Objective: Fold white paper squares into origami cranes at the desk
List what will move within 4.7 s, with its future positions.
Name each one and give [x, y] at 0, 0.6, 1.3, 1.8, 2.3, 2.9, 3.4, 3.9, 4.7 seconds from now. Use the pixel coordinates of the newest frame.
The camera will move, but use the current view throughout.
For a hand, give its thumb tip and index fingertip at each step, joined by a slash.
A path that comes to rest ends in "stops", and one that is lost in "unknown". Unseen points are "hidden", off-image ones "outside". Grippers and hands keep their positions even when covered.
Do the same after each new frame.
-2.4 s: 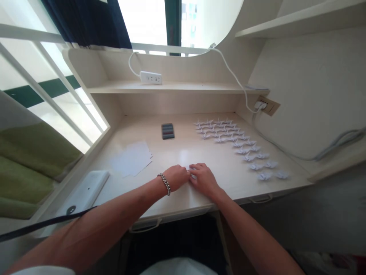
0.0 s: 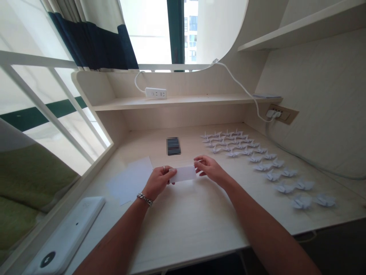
folded white paper: [183, 173] [182, 174] [180, 163] [176, 176] [175, 179] [175, 179] [175, 181] stops
left hand: [178, 170]/[177, 177] [178, 169]/[178, 172] [178, 164]/[176, 163] [179, 172]/[179, 172] stops
right hand: [194, 163]/[195, 162] [184, 176]/[183, 176] [186, 157]/[189, 159] [182, 172]/[185, 171] [181, 174]/[183, 173] [183, 177]/[182, 172] [183, 175]/[182, 173] [185, 174]/[182, 170] [185, 174]/[182, 169]

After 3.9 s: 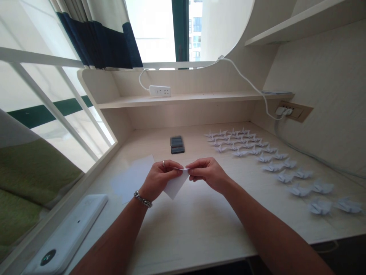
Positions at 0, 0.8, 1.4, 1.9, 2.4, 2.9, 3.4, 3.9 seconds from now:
left hand: [183, 171]/[182, 170] [182, 170]/[183, 172] [180, 170]/[182, 171] [185, 173]/[186, 171] [185, 174]/[186, 173] [178, 168]/[182, 162] [186, 172]/[184, 170] [183, 167]/[182, 165]
right hand: [189, 172]/[186, 168] [190, 171]/[187, 166] [191, 165]/[188, 162] [187, 168]/[185, 170] [186, 172]/[184, 171] [186, 169]/[185, 168] [183, 173]/[183, 174] [182, 172]/[183, 172]

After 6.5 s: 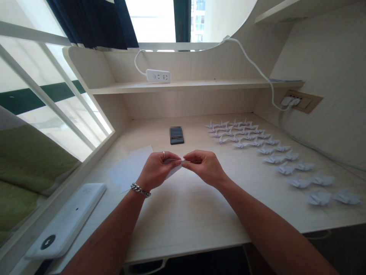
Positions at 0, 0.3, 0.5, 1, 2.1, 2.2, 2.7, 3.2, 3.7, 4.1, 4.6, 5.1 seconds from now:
left hand: [181, 162]/[180, 162] [181, 163]/[180, 164] [178, 162]/[177, 163] [181, 165]/[180, 166] [180, 158]/[177, 163] [183, 162]/[179, 167] [180, 158]/[175, 166] [175, 155]/[171, 160] [179, 159]/[177, 163] [183, 162]/[180, 167] [181, 161]/[178, 165] [180, 158]/[177, 163]
right hand: [182, 165]/[182, 159] [184, 167]/[183, 161] [187, 167]/[186, 159] [183, 170]/[182, 162] [184, 163]/[186, 166] [184, 164]/[185, 167] [184, 165]/[185, 168] [189, 159]/[191, 162] [186, 164]/[186, 166] [186, 166]/[186, 168] [186, 165]/[185, 167] [186, 162]/[186, 165]

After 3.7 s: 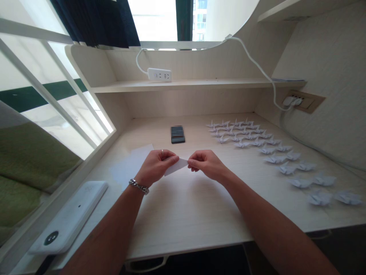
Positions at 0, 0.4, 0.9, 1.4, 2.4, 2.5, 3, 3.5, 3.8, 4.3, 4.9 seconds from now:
folded white paper: [176, 165] [179, 168] [177, 168] [175, 166] [182, 175] [182, 173] [183, 174] [174, 168] [179, 164] [183, 154] [185, 158]
left hand: [181, 158]/[178, 162] [184, 160]/[181, 165] [183, 159]/[179, 164] [181, 157]/[179, 161] [183, 166]/[183, 170] [178, 165]/[178, 168] [187, 165]/[184, 169] [179, 159]/[175, 162] [174, 153]/[174, 152] [181, 157]/[179, 154] [182, 162]/[182, 158]
right hand: [187, 162]/[188, 165] [187, 164]/[188, 167] [187, 164]/[187, 165] [187, 161]/[188, 163] [192, 165]/[193, 167] [194, 163]/[195, 165] [189, 167]/[188, 169] [191, 156]/[191, 160] [191, 157]/[194, 161] [190, 155]/[188, 160] [192, 153]/[191, 156]

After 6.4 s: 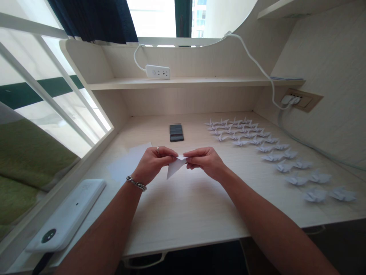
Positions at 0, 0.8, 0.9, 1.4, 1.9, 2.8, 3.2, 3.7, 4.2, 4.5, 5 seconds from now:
left hand: [176, 158]/[177, 156] [182, 161]/[181, 159] [180, 161]/[180, 159] [180, 162]/[181, 162] [182, 157]/[180, 153] [184, 160]/[180, 154] [182, 157]/[180, 151] [185, 160]/[179, 154] [183, 156]/[180, 153] stops
right hand: [187, 160]/[184, 155] [183, 161]/[181, 162] [184, 161]/[182, 161] [182, 162]/[182, 163] [183, 161]/[183, 161] [182, 163]/[183, 161] [183, 160]/[184, 158] [182, 163]/[183, 160] [183, 160]/[184, 157] [183, 161]/[185, 154] [184, 158]/[184, 159]

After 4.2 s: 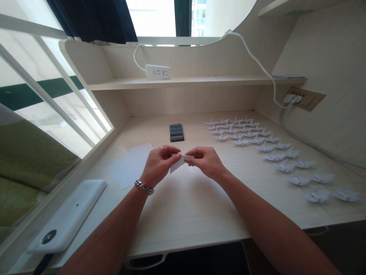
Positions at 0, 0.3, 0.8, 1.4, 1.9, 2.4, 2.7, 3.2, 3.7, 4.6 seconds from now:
left hand: [183, 156]/[180, 153] [185, 156]/[182, 156] [183, 157]/[182, 158] [182, 156]/[180, 158] [183, 158]/[181, 160] [182, 158]/[181, 161] [183, 159]/[182, 163] [184, 157]/[181, 159] [184, 157]/[182, 153] [182, 155]/[180, 151]
right hand: [184, 160]/[185, 157] [184, 161]/[185, 155] [184, 158]/[184, 159] [189, 151]/[188, 155] [185, 159]/[185, 165] [188, 153]/[188, 159] [186, 160]/[185, 166] [184, 159]/[185, 164] [181, 157]/[181, 165] [180, 159]/[182, 164]

